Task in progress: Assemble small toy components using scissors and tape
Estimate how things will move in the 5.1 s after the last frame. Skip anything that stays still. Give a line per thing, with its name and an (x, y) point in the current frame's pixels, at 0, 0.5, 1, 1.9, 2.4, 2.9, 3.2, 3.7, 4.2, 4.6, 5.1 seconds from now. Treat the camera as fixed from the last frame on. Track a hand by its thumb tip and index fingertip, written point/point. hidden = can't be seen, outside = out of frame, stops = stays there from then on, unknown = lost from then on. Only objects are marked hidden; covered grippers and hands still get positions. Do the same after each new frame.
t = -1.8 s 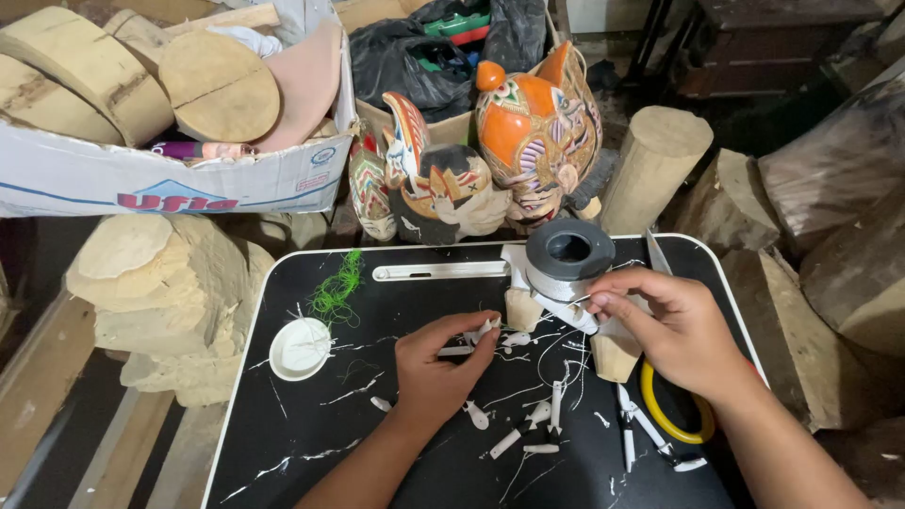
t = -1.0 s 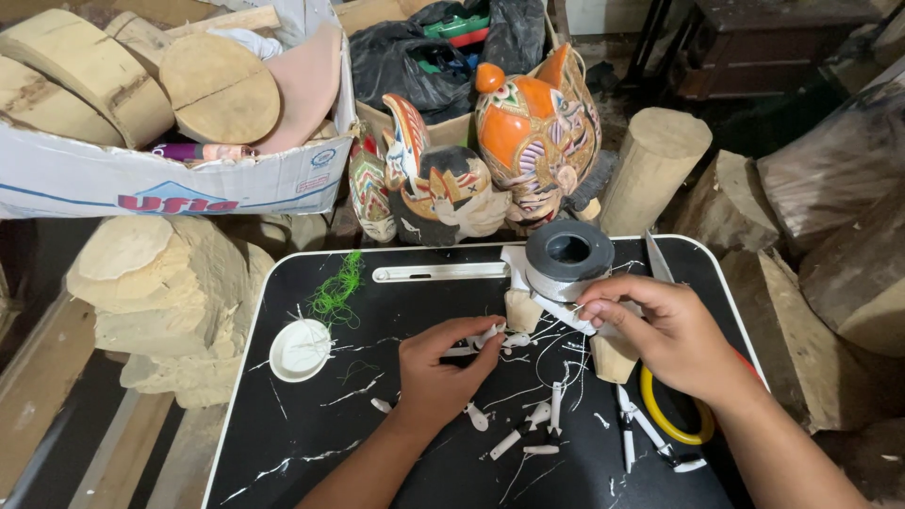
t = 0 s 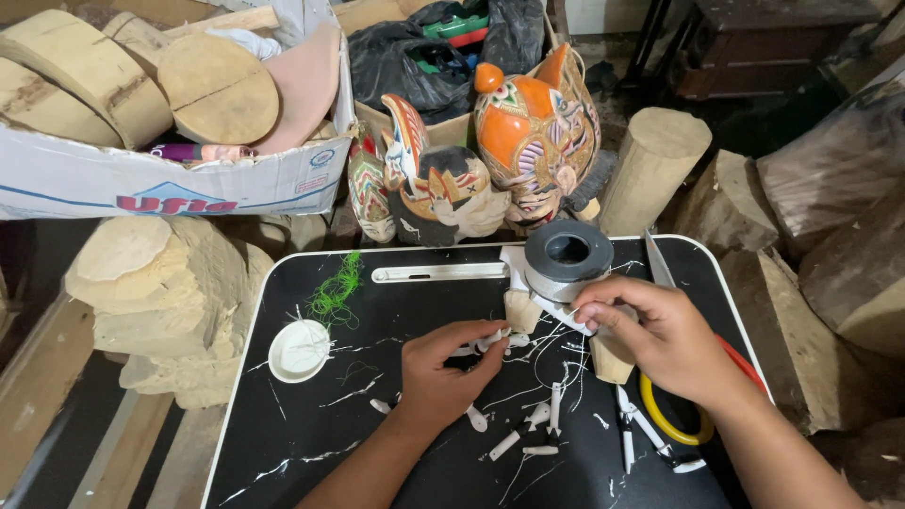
small white jointed toy limb: (491, 339) (491, 338) (489, 337) (491, 338) (479, 326) (478, 320) (478, 321) (494, 339) (489, 338) stops
piece of white string: (566, 318) (546, 337) (537, 339) (537, 339) hidden hidden hidden hidden hidden (518, 339) (518, 336)
left hand: (506, 343)/(502, 326) (505, 342)/(503, 324) (503, 339)/(500, 322) (502, 338)/(502, 323) (491, 325)/(487, 311) (488, 323)/(483, 306) (488, 324)/(483, 307) (507, 344)/(503, 326) (500, 341)/(493, 329) (498, 337)/(494, 321) (496, 334)/(492, 321)
right hand: (590, 316)/(575, 307) (559, 349)/(542, 320) (547, 368)/(543, 332) (552, 458)/(508, 344) (550, 440)/(516, 375) (575, 396)/(637, 411) (578, 398)/(644, 413) (533, 370)/(538, 323) (512, 367)/(541, 327) (520, 394)/(497, 356) (517, 394)/(499, 364)

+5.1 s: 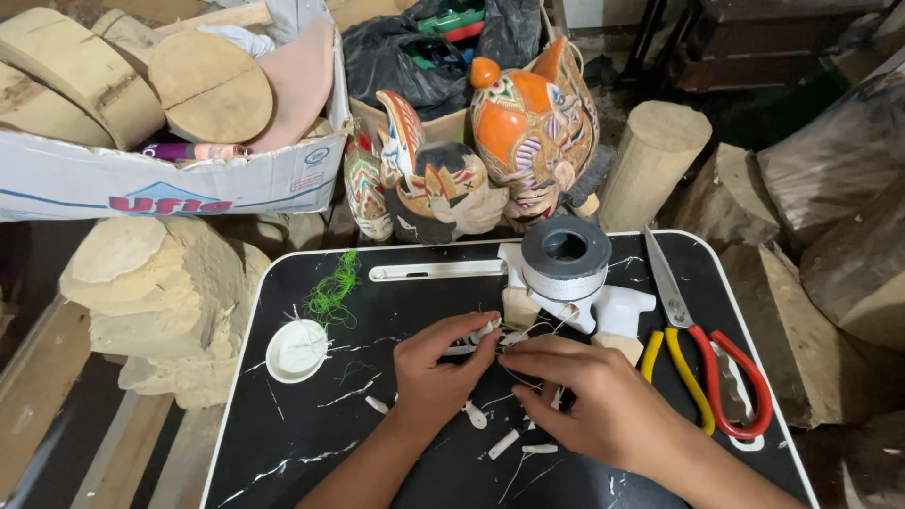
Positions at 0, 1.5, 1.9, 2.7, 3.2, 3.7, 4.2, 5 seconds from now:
small white jointed toy limb: (484, 331) (498, 338) (509, 347) (527, 347) (537, 348) (548, 349) (559, 348) (532, 355)
piece of white string: (518, 334) hidden hidden (547, 355) (515, 336) (510, 332) (503, 325) (512, 351)
left hand: (496, 332)/(491, 319) (506, 339)/(503, 332) (517, 357)/(511, 339) (517, 360)/(519, 336) (497, 336)/(497, 328) (492, 329)/(490, 326) (469, 313)/(473, 314) (512, 365)/(515, 331)
right hand: (517, 392)/(499, 362) (525, 362)/(521, 320) (511, 373)/(515, 328) (526, 352)/(524, 341) (523, 352)/(531, 345) (534, 349)/(540, 340) (537, 349)/(545, 335) (519, 362)/(523, 344)

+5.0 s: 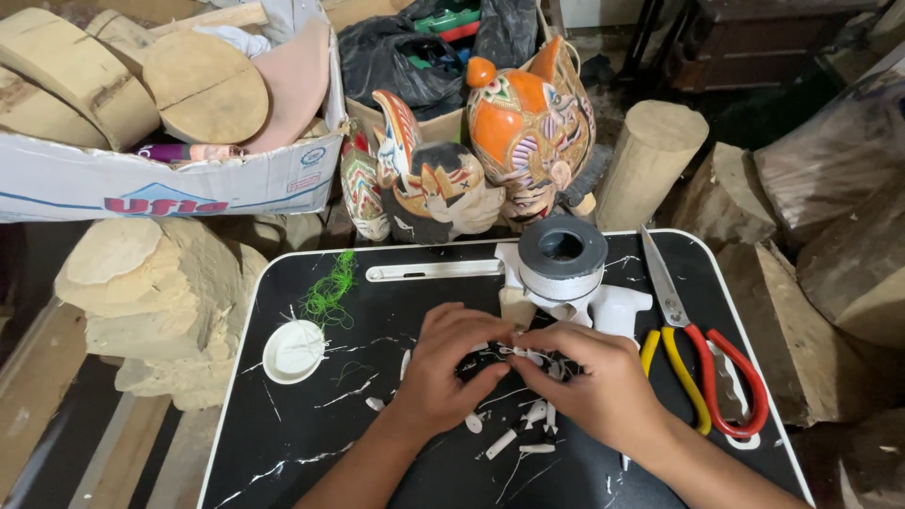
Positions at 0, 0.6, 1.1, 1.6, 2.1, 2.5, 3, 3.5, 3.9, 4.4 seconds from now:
small white jointed toy limb: (527, 355) (527, 352) (528, 341) (542, 336) (549, 337) (552, 335) (559, 330) (554, 332) (547, 338) (545, 340)
piece of white string: (508, 351) (511, 349) (510, 338) (514, 332) (514, 330) (513, 327) (516, 324) (520, 329) (519, 330) (530, 333)
left hand: (508, 365)/(511, 331) (503, 348)/(505, 345) (510, 356)/(508, 326) (502, 339)/(497, 330) (497, 335)/(495, 329) (485, 328)/(485, 323) (496, 332)/(491, 320) (504, 345)/(505, 324) (504, 347)/(512, 331) (501, 351)/(525, 327)
right hand: (515, 362)/(519, 344) (514, 362)/(520, 343) (520, 352)/(524, 334) (528, 342)/(522, 319) (536, 334)/(529, 327) (536, 336)/(532, 321) (543, 326)/(540, 316) (541, 329)/(537, 319) (533, 334)/(529, 327) (534, 338)/(529, 328)

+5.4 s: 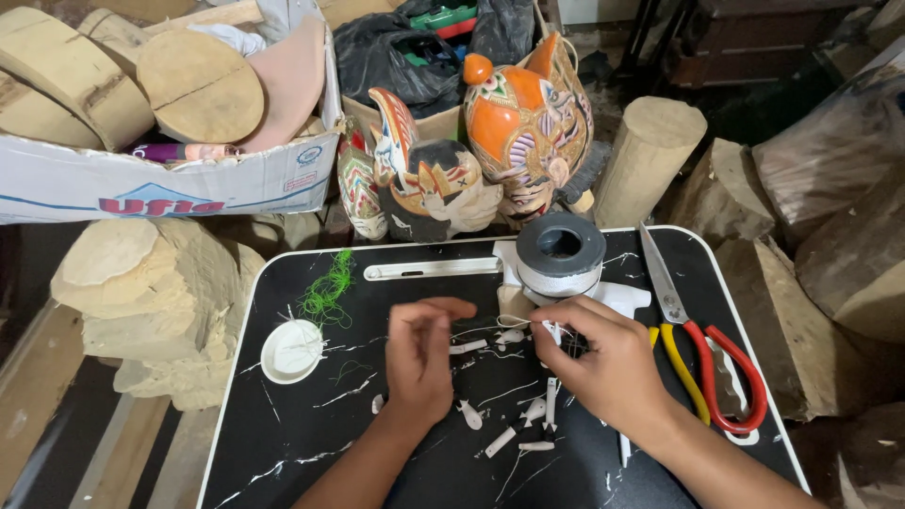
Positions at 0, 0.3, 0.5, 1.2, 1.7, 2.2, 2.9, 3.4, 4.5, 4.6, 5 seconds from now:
small white jointed toy limb: (552, 331) (558, 325) (558, 326) (530, 341) (525, 340) (524, 341) (513, 352) (509, 354) hidden hidden (517, 367)
piece of white string: (512, 321) (497, 325) (504, 324) (510, 335) (505, 334) (500, 334) (505, 342) (504, 344) (502, 363) (505, 362) (514, 357)
left hand: (442, 320)/(446, 316) (440, 326)/(445, 337) (472, 341)/(468, 360) (506, 347)/(507, 336) (503, 341)/(496, 337) (495, 337)/(482, 338) (507, 358)/(486, 304) (519, 370)/(513, 341) (518, 367)/(518, 359) stops
right hand: (538, 327)/(531, 319) (542, 322)/(539, 313) (541, 323)/(540, 315) (519, 348)/(514, 331) (522, 345)/(522, 331) (516, 350)/(520, 336) (519, 352)/(516, 343) (513, 359)/(513, 353) stops

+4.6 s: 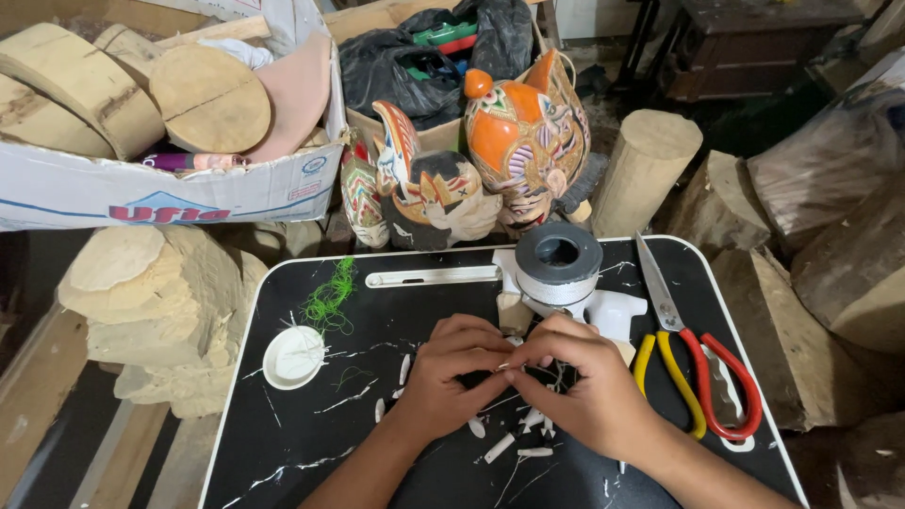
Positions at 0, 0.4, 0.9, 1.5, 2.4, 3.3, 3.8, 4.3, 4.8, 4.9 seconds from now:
small white jointed toy limb: hidden (517, 372) (521, 368) (496, 363) (497, 363) (505, 357) stops
piece of white string: (505, 366) (514, 362) (521, 344) (506, 352) (505, 356) (506, 373) stops
left hand: (518, 370)/(518, 364) (521, 371)/(518, 369) (527, 393)/(515, 339) (497, 364)/(509, 355) (504, 355)/(503, 359) stops
right hand: (507, 371)/(508, 366) (513, 368)/(511, 363) (526, 352)/(519, 347) (505, 367)/(504, 368) (501, 375)/(506, 377) (509, 360)/(518, 362) (510, 359)/(518, 353) stops

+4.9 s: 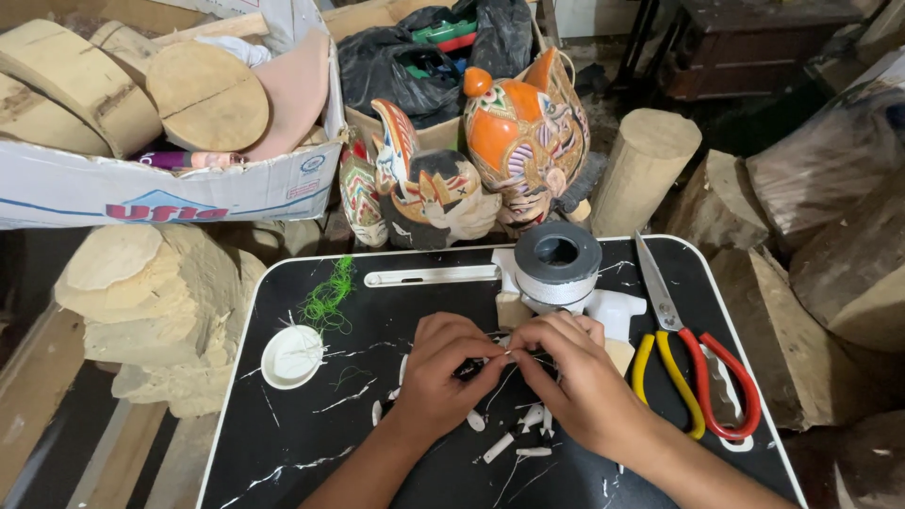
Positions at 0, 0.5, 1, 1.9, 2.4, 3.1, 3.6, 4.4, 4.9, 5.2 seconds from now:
piece of white string: (506, 375) (506, 377) (503, 382) (502, 377) (502, 378) (501, 383) (506, 372) (504, 345) (495, 346) (495, 348)
left hand: (508, 354)/(500, 355) (506, 350)/(502, 348) (505, 352)/(501, 349) (501, 352)/(501, 351) (505, 353)/(505, 352) (506, 353)/(502, 350) (514, 357)/(510, 347) (510, 354)/(508, 345) (513, 359)/(507, 331) (510, 352)/(508, 340)

